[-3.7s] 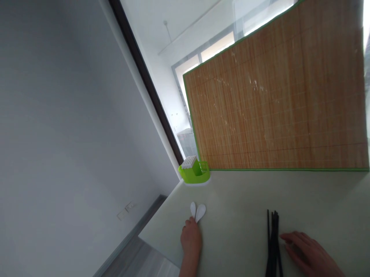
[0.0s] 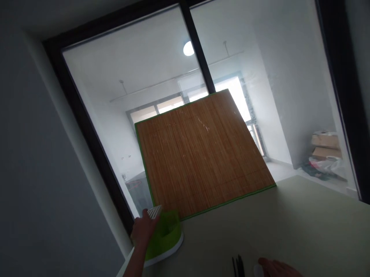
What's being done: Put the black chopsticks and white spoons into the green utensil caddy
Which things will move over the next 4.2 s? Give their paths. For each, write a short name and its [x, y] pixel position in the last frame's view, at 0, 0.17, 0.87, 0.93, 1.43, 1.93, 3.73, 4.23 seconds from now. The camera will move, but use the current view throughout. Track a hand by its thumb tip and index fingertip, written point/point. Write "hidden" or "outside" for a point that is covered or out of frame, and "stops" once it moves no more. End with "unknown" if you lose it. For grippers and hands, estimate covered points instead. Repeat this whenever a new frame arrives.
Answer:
green utensil caddy: [162, 235] [185, 220] [252, 226] [252, 227] [249, 230] stops
pair of black chopsticks: [239, 267] [239, 267] [239, 267] [239, 267] [239, 267] [239, 267] outside outside
left hand: [157, 213]/[148, 212] [178, 205]/[168, 200] [257, 213]/[239, 203] [259, 214]/[240, 205] [236, 242]/[230, 228] outside outside outside

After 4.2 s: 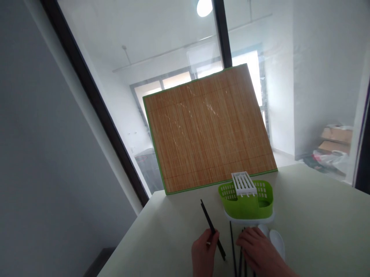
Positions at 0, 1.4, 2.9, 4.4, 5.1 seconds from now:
pair of black chopsticks: [213, 230] [220, 235] [230, 183] stops
pair of black chopsticks: [236, 254] [236, 254] [236, 254] [232, 239] [227, 223]
left hand: [216, 232]/[218, 235] [223, 239]/[225, 235] [230, 190]/[231, 190] [226, 253]/[229, 252] [231, 224]/[230, 223]
right hand: [246, 250]/[238, 249] [229, 233]/[225, 229] [264, 212]/[259, 202] [258, 224]/[252, 219] [238, 251]/[232, 234]

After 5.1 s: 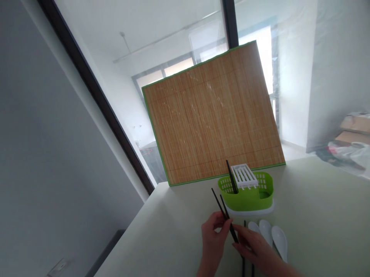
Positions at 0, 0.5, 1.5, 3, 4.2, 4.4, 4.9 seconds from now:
pair of black chopsticks: [225, 216] [231, 228] [221, 202] [229, 177] stops
pair of black chopsticks: [248, 260] [248, 260] [248, 260] [248, 260] [248, 260] [239, 248] [242, 228]
left hand: [229, 219]/[228, 217] [232, 230]/[234, 222] [221, 201]/[222, 197] [228, 169]/[229, 170] [242, 276]/[240, 260] [224, 270]/[227, 261] [237, 251]/[239, 250]
right hand: [236, 243]/[230, 227] [235, 244]/[233, 245] [241, 236]/[234, 228] [244, 228]/[239, 229] [249, 216]/[246, 215] [244, 226]/[248, 235] [239, 236]/[235, 238]

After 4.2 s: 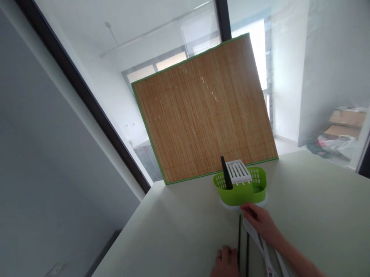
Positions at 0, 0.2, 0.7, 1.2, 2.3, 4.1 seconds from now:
pair of black chopsticks: [243, 247] [233, 246] [235, 226] [232, 226] [232, 230] hidden
left hand: [238, 271]/[235, 254] [220, 265]/[223, 257] [233, 246]/[235, 245] [235, 238]/[236, 234] [233, 243]/[233, 238] unknown
right hand: [244, 212]/[241, 211] [239, 222]/[243, 230] [234, 233]/[230, 235] [234, 232]/[233, 235] unknown

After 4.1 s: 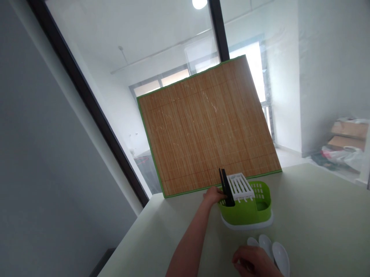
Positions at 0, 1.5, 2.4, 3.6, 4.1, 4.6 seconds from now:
white spoon: [253, 243] [255, 250] [210, 186] [221, 193] stops
white spoon: [266, 246] [266, 246] [266, 246] [266, 246] [266, 246] [249, 250]
right hand: [241, 267]/[235, 268] [248, 235]/[248, 238] [252, 239]/[247, 235] [259, 233]/[254, 232] [261, 239]/[260, 240] [250, 232]/[247, 230]

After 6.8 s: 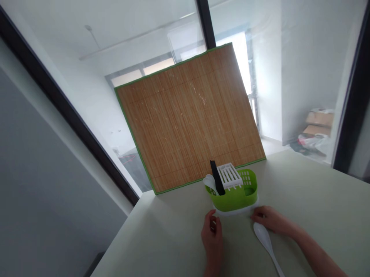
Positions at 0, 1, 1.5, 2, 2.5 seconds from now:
white spoon: [266, 241] [236, 225] [221, 223] [200, 180] [209, 184]
left hand: [218, 217]/[215, 210] [237, 230]/[239, 231] [219, 219]/[220, 225] [199, 179]/[201, 181] [205, 181]/[204, 183]
right hand: [253, 218]/[259, 225] [244, 227]/[238, 215] [241, 224]/[235, 212] [240, 223]/[234, 213] [239, 222]/[233, 216]

